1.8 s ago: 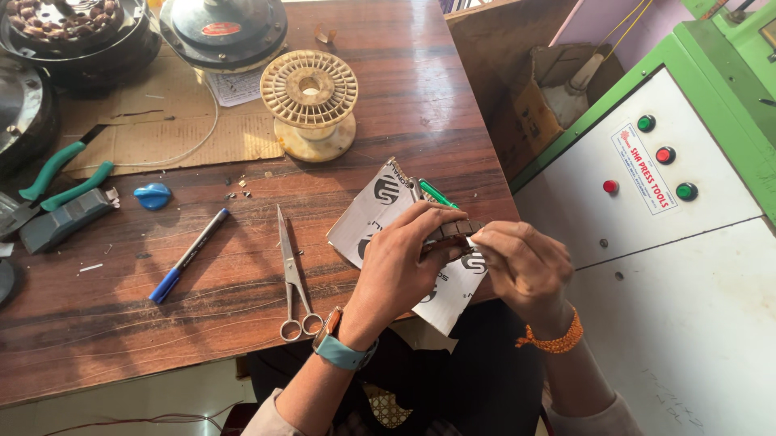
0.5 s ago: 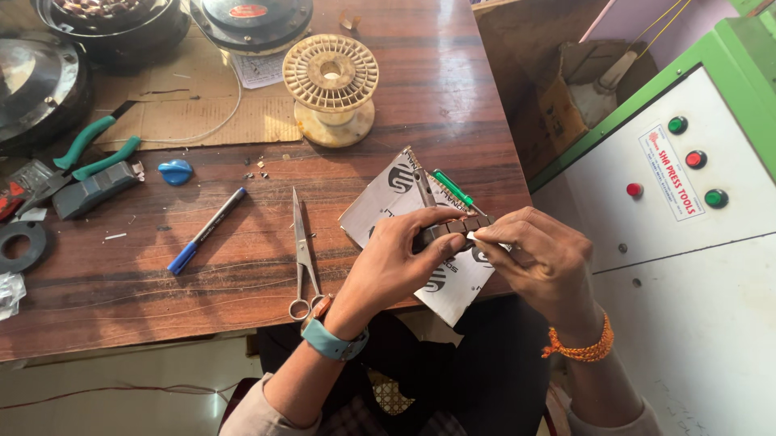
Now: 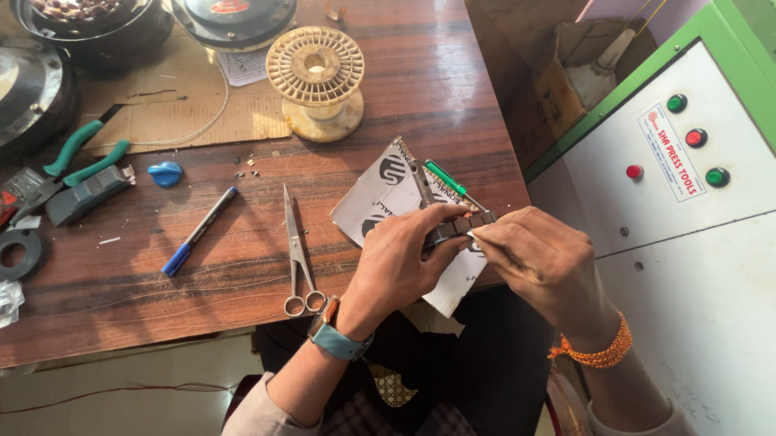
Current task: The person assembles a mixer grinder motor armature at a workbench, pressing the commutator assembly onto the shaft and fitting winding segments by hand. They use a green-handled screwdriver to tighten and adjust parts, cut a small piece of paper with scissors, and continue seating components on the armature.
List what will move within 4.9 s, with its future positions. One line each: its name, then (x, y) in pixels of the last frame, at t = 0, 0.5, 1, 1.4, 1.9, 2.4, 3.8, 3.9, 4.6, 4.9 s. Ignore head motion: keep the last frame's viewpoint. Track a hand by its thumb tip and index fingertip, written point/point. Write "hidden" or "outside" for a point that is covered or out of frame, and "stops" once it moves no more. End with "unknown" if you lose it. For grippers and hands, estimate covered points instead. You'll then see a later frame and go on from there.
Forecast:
copper-wound motor armature with shaft: (458, 226) (459, 226) (463, 224) (461, 213) (465, 213) (456, 240) (442, 276) (442, 278) (442, 272) (445, 286)
small white insulation strip: (470, 234) (473, 232) (476, 231) (473, 216) (477, 223) (463, 252) hidden hidden hidden hidden
left hand: (469, 243)/(464, 210) (473, 241)/(472, 208) (476, 240)/(473, 205) (466, 232)/(467, 197) (468, 233)/(469, 200) (452, 269)/(463, 222) (458, 302)/(440, 253) (458, 302)/(439, 262) (460, 302)/(440, 260) (455, 325)/(441, 287)
right hand: (477, 241)/(479, 226) (479, 243)/(481, 225) (481, 241)/(485, 225) (491, 231)/(476, 212) (486, 222)/(483, 215) (463, 260)/(473, 212) (456, 296)/(462, 250) (454, 297)/(463, 251) (457, 289)/(470, 241) (463, 322)/(481, 259)

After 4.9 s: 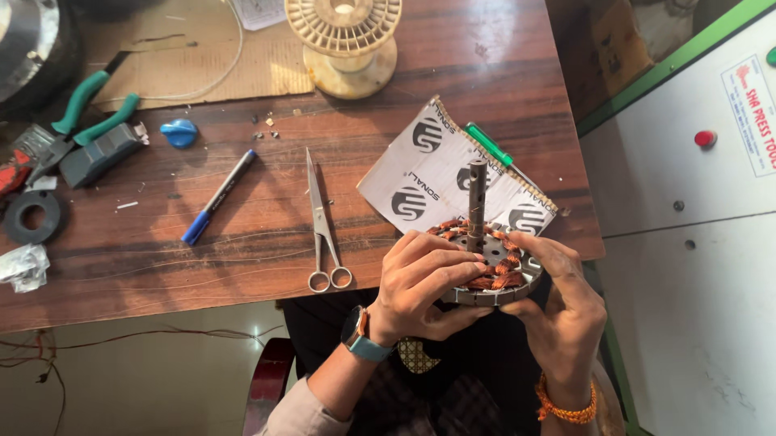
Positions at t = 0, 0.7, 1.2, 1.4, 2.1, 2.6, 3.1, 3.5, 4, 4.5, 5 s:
copper-wound motor armature with shaft: (483, 265) (481, 269) (476, 240) (472, 236) (458, 238) (467, 254) (469, 254) (472, 240) (475, 238) (483, 207) (471, 196)
green-handled screwdriver: (503, 157) (503, 157) (503, 157) (503, 157) (503, 157) (503, 157) (503, 157) (503, 157) (503, 157) (503, 157) (489, 142)
left hand: (490, 306)/(478, 267) (494, 312)/(479, 272) (478, 273)/(498, 234) (467, 267)/(485, 227) (461, 265)/(442, 197) (465, 289)/(460, 251) (465, 292)/(465, 257) (469, 276)/(463, 232) (483, 265)/(468, 226) (488, 231)/(480, 191) (480, 214)/(461, 181)
right hand: (502, 307)/(525, 237) (497, 310)/(521, 246) (483, 267)/(511, 209) (473, 258)/(500, 207) (465, 254)/(490, 219) (468, 278)/(492, 233) (481, 282)/(501, 231) (490, 260)/(508, 210) (495, 259)/(506, 207) (510, 221)/(510, 180) (489, 145)/(497, 123)

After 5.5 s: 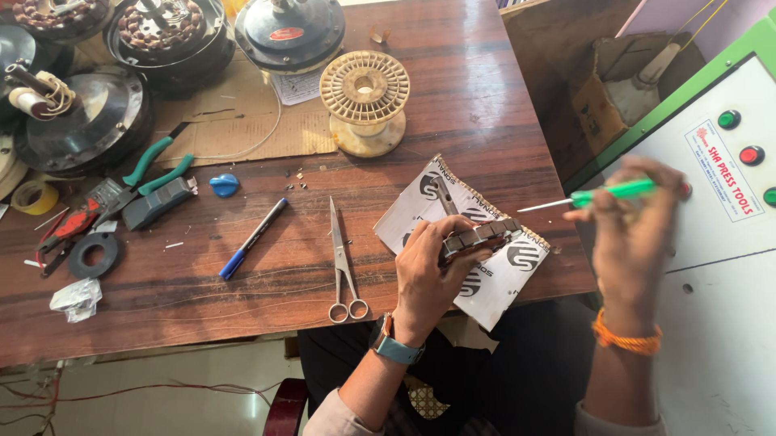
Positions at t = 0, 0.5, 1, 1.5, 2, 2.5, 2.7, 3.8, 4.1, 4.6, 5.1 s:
copper-wound motor armature with shaft: (477, 236) (477, 239) (478, 239) (472, 238) (475, 243) (475, 243) (478, 242) (490, 288) (492, 292) (497, 290) (475, 243)
green-handled screwdriver: (589, 197) (549, 279) (540, 295) (504, 297) (513, 296) (514, 295) (521, 288) (563, 235) (572, 238) (575, 239) (538, 198)
left hand: (489, 251)/(464, 225) (492, 252)/(468, 226) (494, 254)/(465, 226) (481, 250)/(456, 227) (486, 258)/(463, 231) (488, 257)/(463, 235) (494, 257)/(468, 230) (499, 316)/(488, 284) (506, 322)/(495, 293) (508, 320)/(499, 289) (482, 265)/(463, 237)
right hand: (589, 191)/(616, 170) (544, 284)/(559, 263) (540, 290)/(557, 278) (498, 299)/(515, 280) (503, 301)/(518, 278) (507, 291)/(522, 266) (513, 290)/(525, 267) (561, 240)/(564, 222) (571, 243)/(578, 226) (572, 244)/(584, 228) (545, 217)/(554, 194)

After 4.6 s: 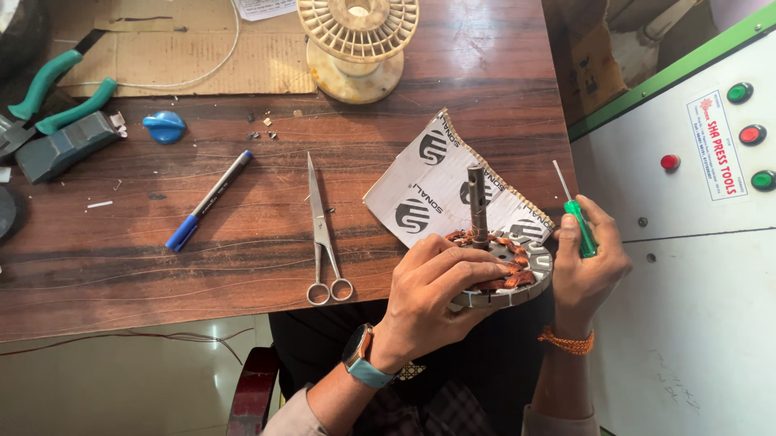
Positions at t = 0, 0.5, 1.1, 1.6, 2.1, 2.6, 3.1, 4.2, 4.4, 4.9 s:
copper-wound motor armature with shaft: (495, 269) (474, 215) (470, 172) (456, 199) (456, 202) (474, 210) (473, 203) (457, 189) (465, 221) (467, 238)
green-handled screwdriver: (574, 211) (535, 162) (527, 163) (520, 164) (522, 167) (517, 169) (576, 179) (569, 210) (587, 197) (535, 199)
left hand: (503, 300)/(500, 270) (480, 239)/(462, 206) (468, 191)/(460, 153) (456, 220)/(448, 179) (458, 222)/(445, 187) (478, 229)/(474, 191) (464, 215)/(483, 187) (458, 206)/(449, 173) (465, 242)/(456, 178) (447, 257)/(479, 234)
right hand: (568, 216)/(582, 199) (539, 182)/(552, 157) unknown

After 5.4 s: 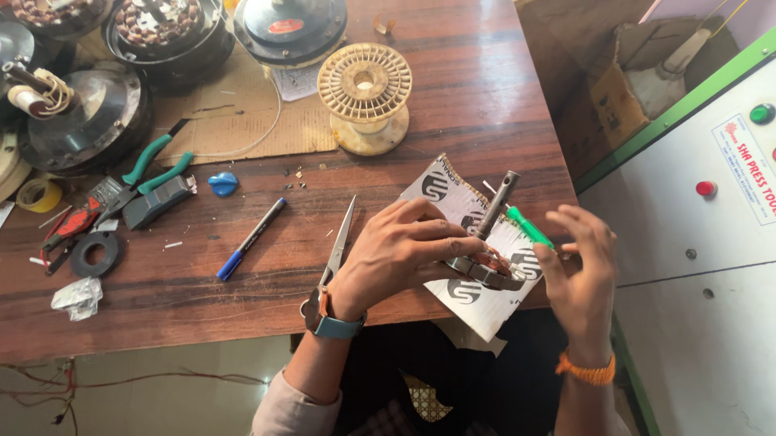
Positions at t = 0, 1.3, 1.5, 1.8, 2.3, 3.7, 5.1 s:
copper-wound motor armature with shaft: (479, 263) (447, 214) (447, 216) (463, 222) (479, 236) hidden hidden
green-handled screwdriver: (518, 218) (528, 200) stops
left hand: (461, 274)/(485, 244) (438, 235)/(451, 195) (439, 253)/(445, 192) (453, 246)/(465, 202) (476, 260)/(479, 219) outside outside
right hand: (535, 247)/(550, 223) (505, 268)/(502, 254) (480, 267)/(481, 248) (474, 255)/(472, 239) (504, 259)/(494, 251) unknown

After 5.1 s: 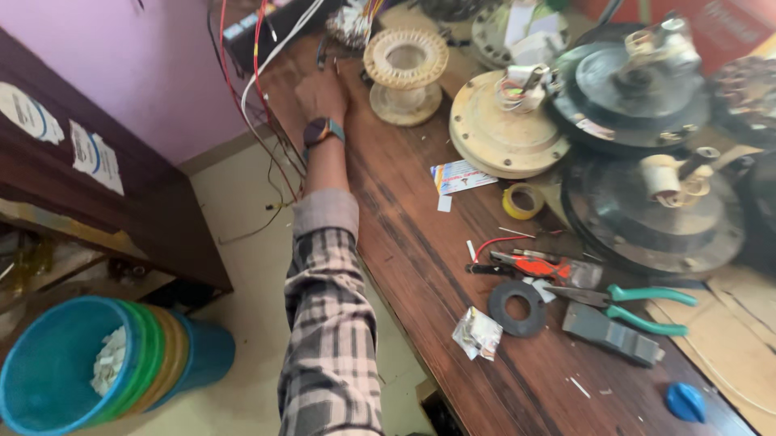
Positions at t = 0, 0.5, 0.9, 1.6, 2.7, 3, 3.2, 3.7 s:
small white paper piece: hidden (336, 114) (368, 196) outside outside outside outside outside
left hand: (333, 53)/(333, 39) (339, 131)/(337, 103) (338, 212)/(368, 189) outside outside outside outside outside

